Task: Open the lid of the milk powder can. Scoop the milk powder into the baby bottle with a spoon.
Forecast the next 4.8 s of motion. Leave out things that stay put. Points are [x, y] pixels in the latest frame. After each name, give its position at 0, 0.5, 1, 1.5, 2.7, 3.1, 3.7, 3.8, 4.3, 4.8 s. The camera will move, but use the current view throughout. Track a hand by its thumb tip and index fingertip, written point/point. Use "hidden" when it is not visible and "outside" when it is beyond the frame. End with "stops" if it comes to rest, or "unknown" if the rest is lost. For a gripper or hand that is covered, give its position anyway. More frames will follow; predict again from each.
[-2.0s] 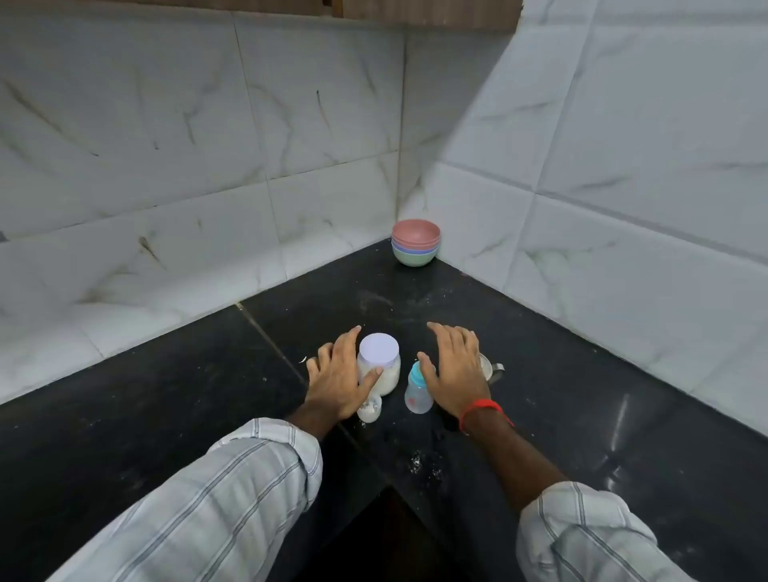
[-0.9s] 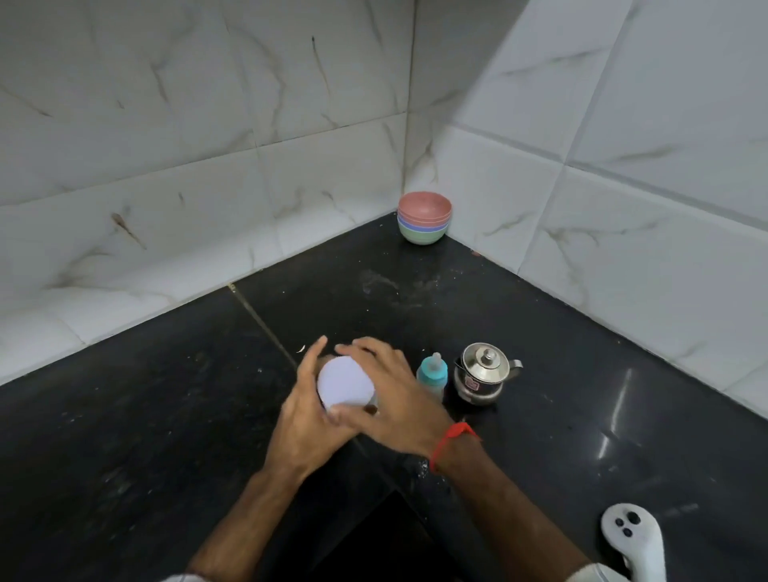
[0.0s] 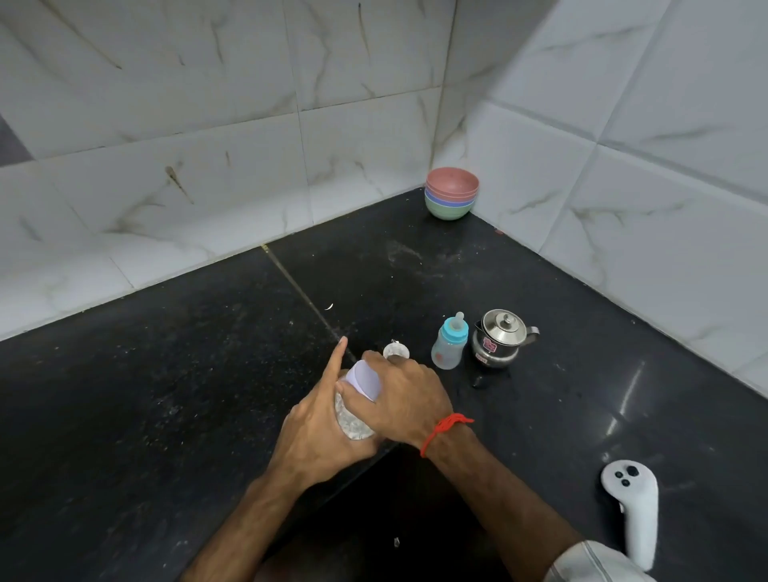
clear jar of milk powder: [353, 413] [356, 427] [358, 409] [366, 398] [338, 390] [351, 396] [361, 393] [361, 389] [360, 378] [359, 376]
lavender jar lid: [365, 380] [369, 392] [380, 373] [382, 361] [374, 410] stops
small plastic spoon: hidden hidden hidden hidden [350, 370] [363, 367] [380, 363] [383, 362] [382, 366] [386, 342]
left hand: [386, 441]/[340, 335] [382, 461]/[367, 369] [381, 444]/[369, 367] [395, 436]/[364, 346] [372, 430]/[323, 355] [380, 433]/[347, 359] [391, 431]/[354, 353] [388, 426]/[351, 351] [386, 416]/[349, 345] [383, 412]/[347, 341]
right hand: [341, 383]/[369, 373] [346, 402]/[358, 366] [354, 373]/[369, 353] [357, 377]/[359, 309] [368, 429]/[376, 406] [364, 375]/[358, 367] [372, 382]/[377, 382] [376, 366]/[382, 369] [388, 360]/[398, 366] [401, 345]/[404, 354]

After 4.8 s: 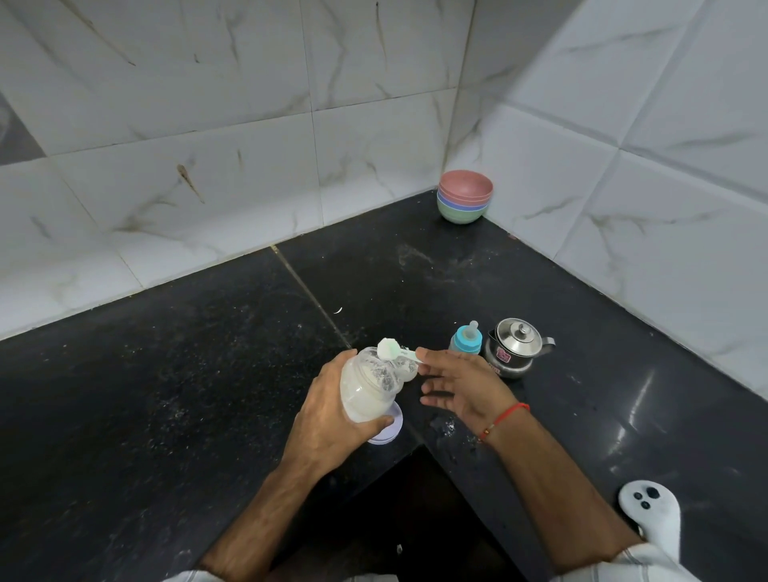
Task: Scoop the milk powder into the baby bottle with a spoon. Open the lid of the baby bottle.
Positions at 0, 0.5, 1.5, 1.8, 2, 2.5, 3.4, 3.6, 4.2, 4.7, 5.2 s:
clear jar of milk powder: [370, 386] [350, 387] [348, 388] [349, 387] [352, 387] [355, 389] [359, 391] [354, 387] [332, 366] stops
small plastic spoon: [398, 352] [415, 353] [415, 360] [416, 354] [418, 357] [419, 344] [372, 382] [374, 379] [346, 354] stops
clear baby bottle: [462, 359] [462, 359] [462, 359] [462, 359] [462, 359] [462, 359] [462, 359] [462, 359] [456, 361] [418, 389] [421, 425]
blue bottle ring with teat: [468, 336] [468, 336] [468, 336] [468, 336] [468, 336] [468, 336] [468, 336] [468, 336] [468, 337] [436, 362] [445, 398]
left hand: [394, 425]/[358, 349] [378, 424]/[332, 353] [377, 424]/[335, 351] [377, 424]/[340, 353] [379, 425]/[343, 352] [382, 428]/[345, 354] [384, 429]/[349, 359] [383, 421]/[351, 358] [370, 398]/[294, 342] [452, 422]/[414, 355] [456, 429]/[441, 390]
right hand: [414, 355]/[417, 364] [426, 358]/[422, 360] [424, 377]/[423, 365] [425, 375]/[426, 361] [427, 375]/[427, 363] [431, 369]/[432, 355] [382, 377]/[390, 373] [387, 369]/[400, 363] [452, 350]/[480, 318] [420, 372]/[438, 356] [404, 391]/[424, 389]

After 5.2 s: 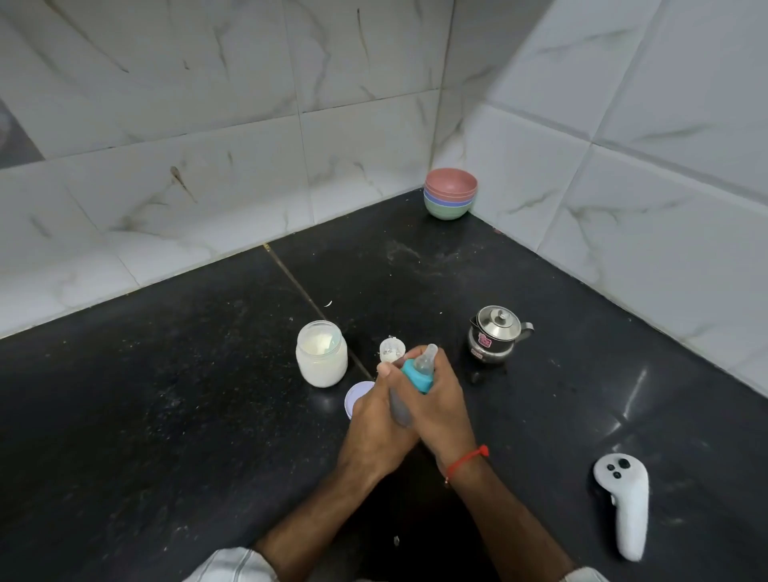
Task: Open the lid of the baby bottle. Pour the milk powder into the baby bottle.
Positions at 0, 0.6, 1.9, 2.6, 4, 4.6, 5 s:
small translucent cup: [392, 352] [392, 352] [392, 352] [392, 352] [387, 331] [391, 338] [394, 331]
clear baby bottle: [402, 402] [386, 394] [351, 397] [345, 399] [365, 387] [376, 381] [381, 378]
blue bottle ring with teat: [420, 372] [397, 365] [429, 394] stops
left hand: [434, 403]/[419, 368] [416, 411]/[401, 372] [380, 410]/[359, 377] [376, 408]/[353, 377] [395, 401]/[367, 363] [409, 394]/[380, 354] [412, 390]/[384, 351]
right hand: [383, 367]/[403, 366] [434, 374]/[433, 330] [412, 412]/[425, 364] [405, 381]/[422, 327] [391, 347]/[380, 308] [400, 361]/[378, 317] [400, 352]/[382, 319]

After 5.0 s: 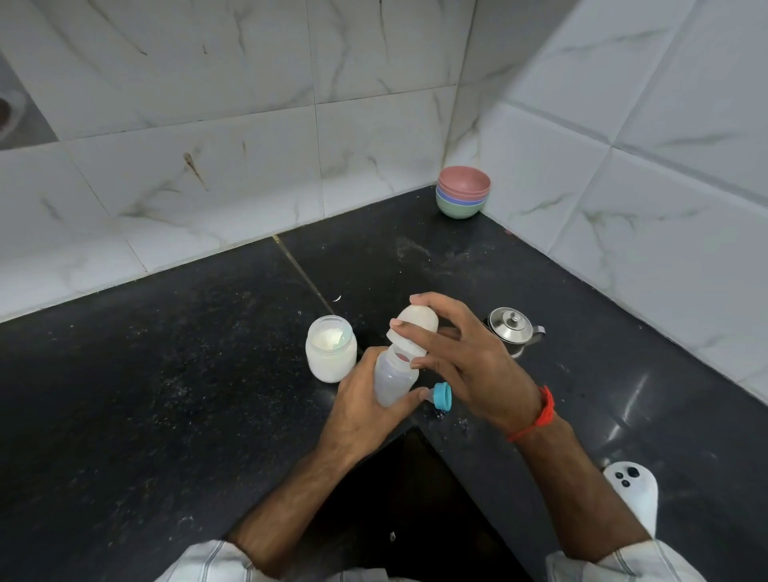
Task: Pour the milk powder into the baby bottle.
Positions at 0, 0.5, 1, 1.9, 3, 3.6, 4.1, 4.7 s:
small translucent cup: [413, 330] [419, 324] [420, 325] [421, 326] [427, 326] [450, 340] [386, 374] [386, 351]
clear baby bottle: [394, 377] [400, 374] [403, 372] [408, 372] [409, 372] [378, 374] [316, 378] [321, 395]
left hand: [426, 391]/[398, 349] [428, 390]/[400, 348] [436, 386]/[406, 344] [441, 384]/[408, 337] [442, 385]/[411, 342] [415, 388]/[384, 352] [355, 385]/[321, 357] [358, 404]/[326, 369]
right hand: [417, 352]/[401, 318] [427, 344]/[407, 319] [432, 344]/[417, 319] [434, 350]/[417, 328] [440, 352]/[427, 332] [463, 345]/[457, 324] [371, 392]/[385, 362] [386, 365]/[394, 343]

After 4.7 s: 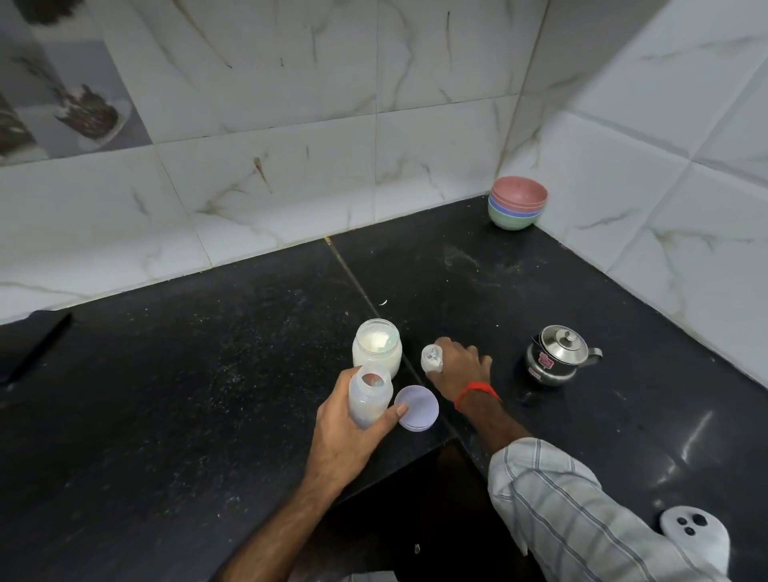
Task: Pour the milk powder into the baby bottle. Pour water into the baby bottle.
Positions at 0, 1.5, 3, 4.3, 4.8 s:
clear baby bottle: [370, 396] [434, 395] [479, 417] stops
small lidded steel pot: [558, 355] [559, 357] [586, 385] [574, 368] [571, 361]
left hand: [406, 409]/[376, 371] [455, 407]/[436, 364] [501, 440]/[485, 394] stops
right hand: [429, 374]/[438, 352] [581, 353]/[583, 371] [556, 347]/[568, 347] [537, 351]/[545, 338] [535, 350]/[540, 334]

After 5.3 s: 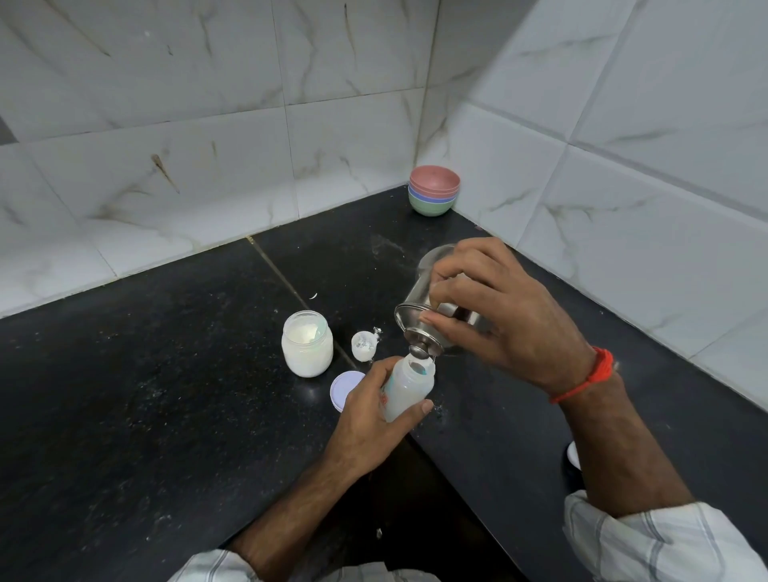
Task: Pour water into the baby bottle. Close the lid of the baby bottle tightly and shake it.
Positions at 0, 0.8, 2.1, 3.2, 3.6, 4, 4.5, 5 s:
clear baby bottle: [408, 388] [398, 384] [368, 384] [366, 389] [369, 399] [368, 403] [360, 390] [372, 399]
blue bottle ring with teat: [419, 385] [419, 385] [419, 385] [413, 346] [387, 365] [388, 369] [373, 355] [393, 367]
small lidded steel pot: [434, 306] [442, 326] [477, 361] stops
left hand: [427, 402]/[407, 363] [419, 399]/[401, 362] [390, 399]/[366, 358] [388, 403]/[365, 364] [399, 408]/[379, 362] [399, 412]/[378, 363] [387, 399]/[365, 353] [403, 408]/[385, 357]
right hand: [425, 310]/[430, 296] [453, 293]/[466, 297] [507, 355]/[509, 361] [413, 345]/[405, 337] [387, 381]/[388, 351] [389, 386]/[387, 356] [417, 350]/[409, 359] [385, 384]/[393, 336]

